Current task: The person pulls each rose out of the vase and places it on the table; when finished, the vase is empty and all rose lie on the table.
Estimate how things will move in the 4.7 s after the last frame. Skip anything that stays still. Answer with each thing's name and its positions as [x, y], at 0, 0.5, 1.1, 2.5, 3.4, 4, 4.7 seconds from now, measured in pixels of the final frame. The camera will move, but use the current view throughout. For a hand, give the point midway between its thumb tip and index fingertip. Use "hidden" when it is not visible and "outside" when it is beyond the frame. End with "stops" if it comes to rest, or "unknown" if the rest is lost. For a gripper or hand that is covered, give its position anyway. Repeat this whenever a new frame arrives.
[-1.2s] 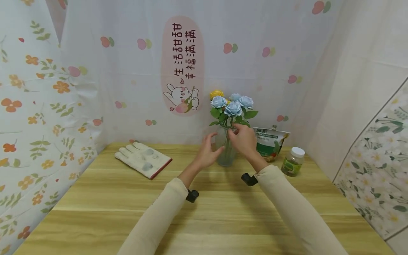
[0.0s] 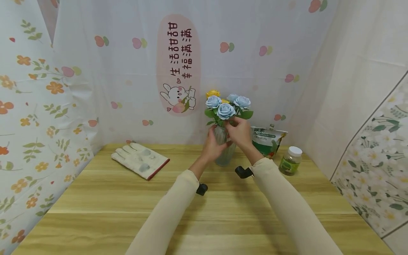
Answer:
light blue rose: [225, 111] [228, 110] [234, 110] [231, 106] [258, 85] [270, 86] [249, 131]
right hand: [226, 121] [229, 122] [233, 120] [229, 121] [246, 105] [255, 113] [253, 161]

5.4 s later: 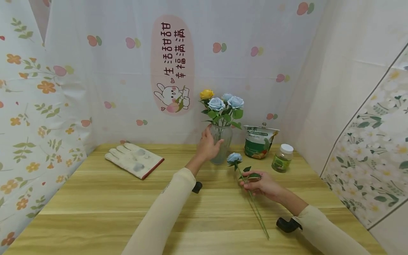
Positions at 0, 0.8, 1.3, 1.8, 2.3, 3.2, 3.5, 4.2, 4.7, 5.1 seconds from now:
right hand: [245, 180] [251, 182] [250, 186] [247, 181] [244, 184] [247, 167] [240, 155] [224, 126] [217, 126] [217, 126]

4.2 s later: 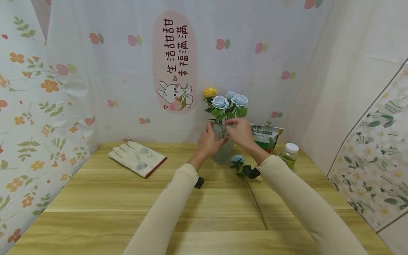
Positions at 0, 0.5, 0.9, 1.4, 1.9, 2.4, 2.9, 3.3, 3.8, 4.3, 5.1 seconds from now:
light blue rose: [220, 103] [222, 103] [221, 102] [222, 101] [221, 99] [223, 101] [224, 100] [229, 85] [242, 76] [251, 72] [235, 122]
right hand: [227, 125] [220, 125] [220, 125] [220, 125] [222, 123] [226, 121] [222, 120] [228, 111] [233, 106] [239, 115] [241, 160]

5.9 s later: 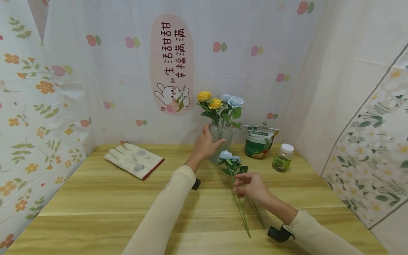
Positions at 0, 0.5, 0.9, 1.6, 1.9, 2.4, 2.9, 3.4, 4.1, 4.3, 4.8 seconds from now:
light blue rose: [225, 156] [220, 165] stops
right hand: [236, 184] [231, 190] [230, 190] [240, 175] [239, 163] [237, 138] [227, 126] [225, 125] [221, 123] [221, 124] [219, 120]

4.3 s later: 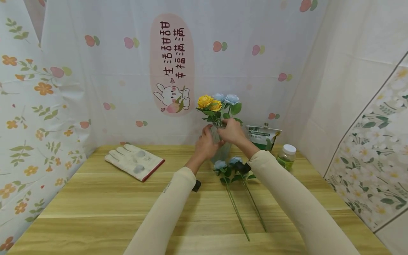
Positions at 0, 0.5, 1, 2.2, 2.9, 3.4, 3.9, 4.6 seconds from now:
yellow rose: [205, 102] [204, 100] [204, 99] [210, 103] [210, 105] [211, 107] [212, 110] [216, 115]

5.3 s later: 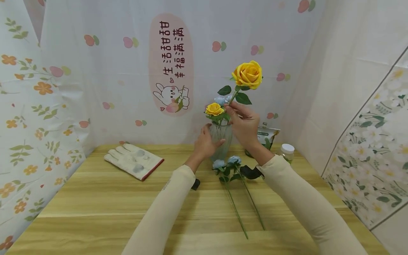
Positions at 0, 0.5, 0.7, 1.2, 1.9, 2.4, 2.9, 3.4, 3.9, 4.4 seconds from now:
yellow rose: [247, 75] [250, 82] [256, 88] [259, 110] [261, 140] [260, 151] [255, 158] stops
right hand: [230, 105] [237, 122] [245, 131] [258, 150] [269, 173] [272, 181] [268, 185] [269, 179] [251, 155] [235, 133]

